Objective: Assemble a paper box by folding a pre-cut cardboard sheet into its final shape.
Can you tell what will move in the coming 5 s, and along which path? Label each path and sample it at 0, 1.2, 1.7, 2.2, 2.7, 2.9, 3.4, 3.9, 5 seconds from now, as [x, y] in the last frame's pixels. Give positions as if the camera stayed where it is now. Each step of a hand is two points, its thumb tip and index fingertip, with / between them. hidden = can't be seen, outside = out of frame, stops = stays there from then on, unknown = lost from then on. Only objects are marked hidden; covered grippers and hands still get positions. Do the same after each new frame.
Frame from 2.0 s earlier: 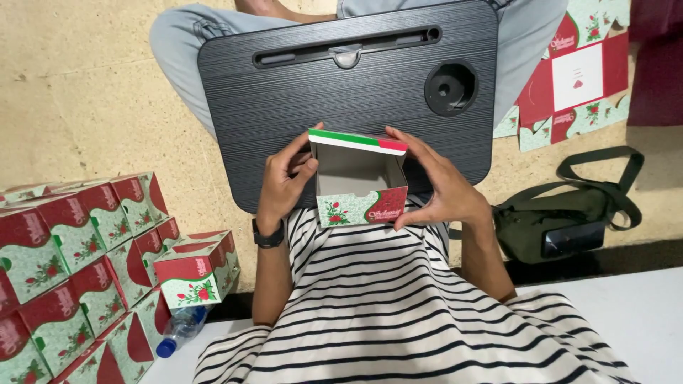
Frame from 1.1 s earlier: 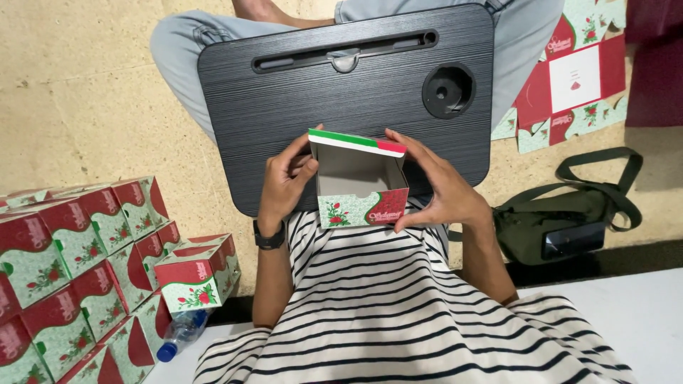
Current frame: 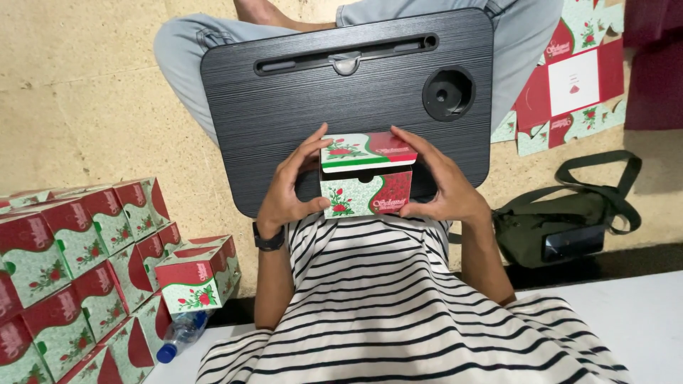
assembled red and green floral box: [367, 176] [365, 168] [364, 163] [358, 135] [354, 138] [356, 134] [205, 203] [174, 287] [162, 307]
left hand: [334, 208]/[332, 140] [331, 181]/[333, 153] [331, 185]/[332, 178] [340, 169]/[302, 121] [353, 167]/[319, 105] [368, 188]/[413, 102] [264, 222]/[226, 144] [198, 276]/[160, 239] [183, 162]/[144, 145]
right hand: [395, 219]/[398, 132] [394, 193]/[402, 137] [391, 193]/[397, 168] [394, 156]/[414, 115] [376, 153]/[396, 108] [381, 153]/[407, 107] [507, 129]/[541, 112] [537, 125]/[566, 119] [526, 125]/[560, 150]

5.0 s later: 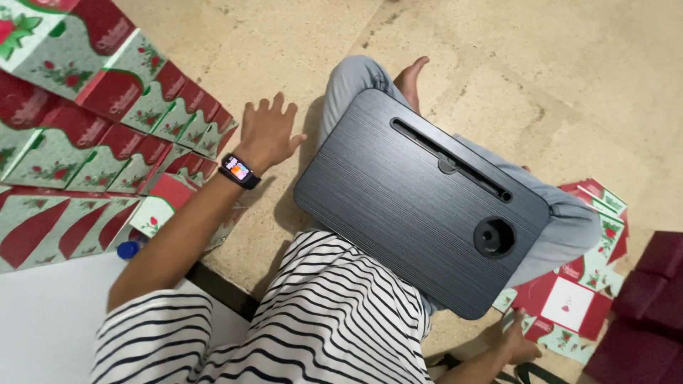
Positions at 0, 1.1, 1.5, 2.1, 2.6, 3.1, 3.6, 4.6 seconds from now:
pre-cut floral cardboard sheet with grey back: [568, 303] [569, 292] [568, 296] [632, 319] [617, 245] [468, 222] [417, 203] [421, 216]
flat floral cardboard sheet: hidden hidden hidden hidden [634, 350] [634, 350] [557, 326] [565, 289]
left hand: [306, 135]/[292, 106] [377, 138]/[370, 111] [382, 143]/[377, 115] [382, 148]/[374, 125] [394, 208]/[400, 198] [389, 205]/[386, 200] [353, 172]/[347, 177] [349, 178]/[338, 166]
right hand: [522, 308]/[535, 347] [546, 325]/[543, 354] [539, 329]/[528, 340] [602, 349]/[601, 350] [554, 266]/[552, 264] [391, 254]/[394, 235] [517, 316]/[535, 348] [532, 313]/[517, 320]

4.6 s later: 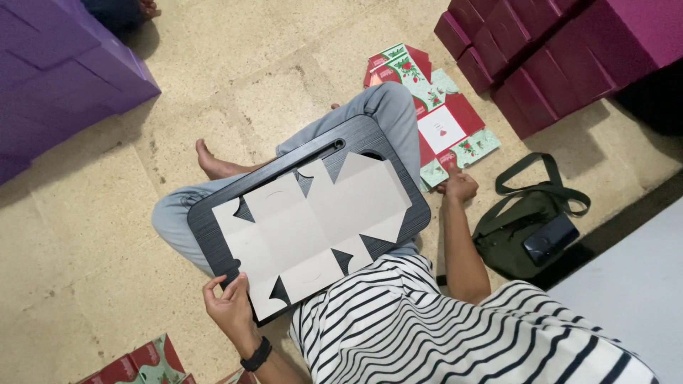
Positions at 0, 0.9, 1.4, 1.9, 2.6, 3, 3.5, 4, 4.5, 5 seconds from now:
pre-cut floral cardboard sheet with grey back: [309, 226] [261, 256] [258, 259] [255, 258] stops
left hand: [242, 274]/[226, 279] [186, 315]/[156, 315] [319, 225]/[307, 202] [325, 225]/[322, 192] [326, 227]/[322, 195] [324, 226]/[322, 195] [325, 226]/[321, 194] [318, 225]/[290, 187] [322, 225]/[311, 205] [323, 227]/[310, 203]
right hand: [451, 162]/[451, 177] [373, 180]/[373, 173] [349, 210]/[348, 203] [329, 215]/[332, 210] [327, 191]/[335, 191] [336, 205]/[343, 206] [347, 229]/[354, 228] [346, 230]/[325, 193] [344, 227]/[322, 202] [310, 193]/[326, 183]

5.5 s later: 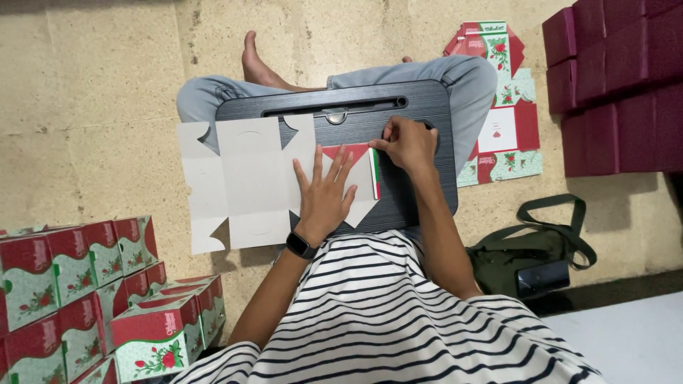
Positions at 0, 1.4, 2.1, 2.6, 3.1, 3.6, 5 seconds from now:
pre-cut floral cardboard sheet with grey back: [280, 181] [277, 174] [278, 174] [278, 173] [276, 174] [310, 166] [321, 163]
left hand: [356, 186]/[354, 154] [352, 189]/[351, 167] [340, 203]/[347, 169] [361, 198]/[350, 167] [315, 188]/[318, 171] [336, 202]/[344, 182] [351, 182]/[336, 168]
right hand: [372, 145]/[388, 141] [359, 200]/[368, 196] [372, 205]/[376, 195] [361, 201]/[377, 196] [363, 200]/[369, 196] [402, 178]/[407, 173] [361, 183]/[370, 176]

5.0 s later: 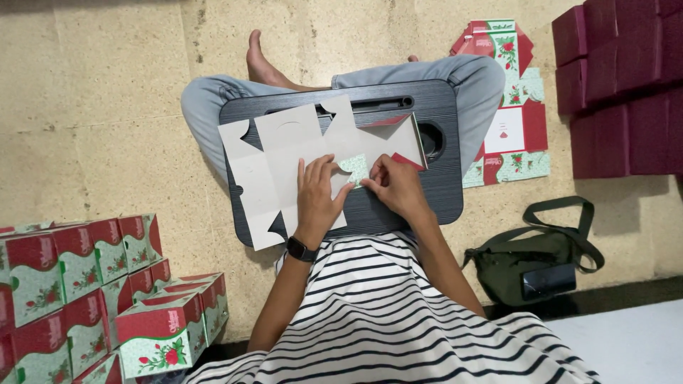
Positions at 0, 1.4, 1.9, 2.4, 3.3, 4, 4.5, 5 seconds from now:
pre-cut floral cardboard sheet with grey back: [323, 163] [325, 158] [324, 159] [323, 159] [367, 154] stops
left hand: [354, 183]/[339, 169] [330, 132]/[334, 95] [354, 166]/[355, 148] [354, 171]/[353, 154] [356, 218]/[368, 182] [342, 175]/[310, 147] [340, 178]/[309, 146] [317, 189]/[307, 152]
right hand: [364, 184]/[373, 177] [352, 184]/[361, 182] [363, 181]/[364, 163] [356, 182]/[351, 135] [393, 182]/[387, 154] [367, 182]/[387, 155] [345, 185]/[377, 150] [368, 186]/[381, 145]

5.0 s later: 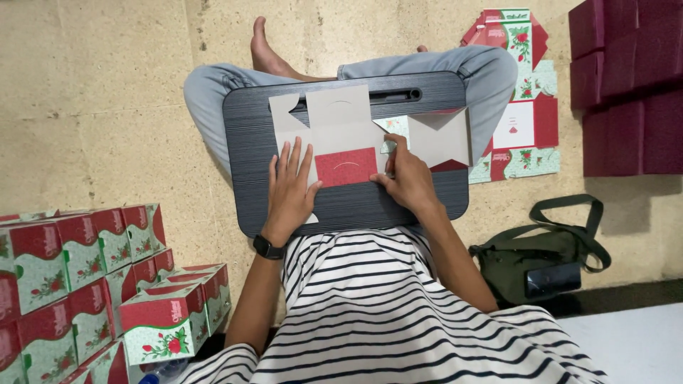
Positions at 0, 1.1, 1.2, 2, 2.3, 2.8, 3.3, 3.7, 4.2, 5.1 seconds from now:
pre-cut floral cardboard sheet with grey back: [371, 149] [377, 148] [377, 148] [380, 147] [405, 148] stops
left hand: [322, 182]/[312, 145] [353, 166]/[347, 143] [352, 163]/[347, 137] [351, 162]/[350, 133] [364, 176]/[368, 138] [321, 215]/[340, 186] [332, 181]/[326, 152] [331, 174]/[315, 148] [339, 163]/[312, 120] [331, 154]/[332, 151]
right hand: [374, 180]/[388, 139] [368, 189]/[366, 168] [366, 182]/[369, 163] [344, 157]/[372, 121] [375, 157]/[397, 128] [377, 156]/[387, 139] [364, 164]/[365, 154] [340, 179]/[363, 151] [341, 179]/[362, 153] [342, 180]/[357, 147]

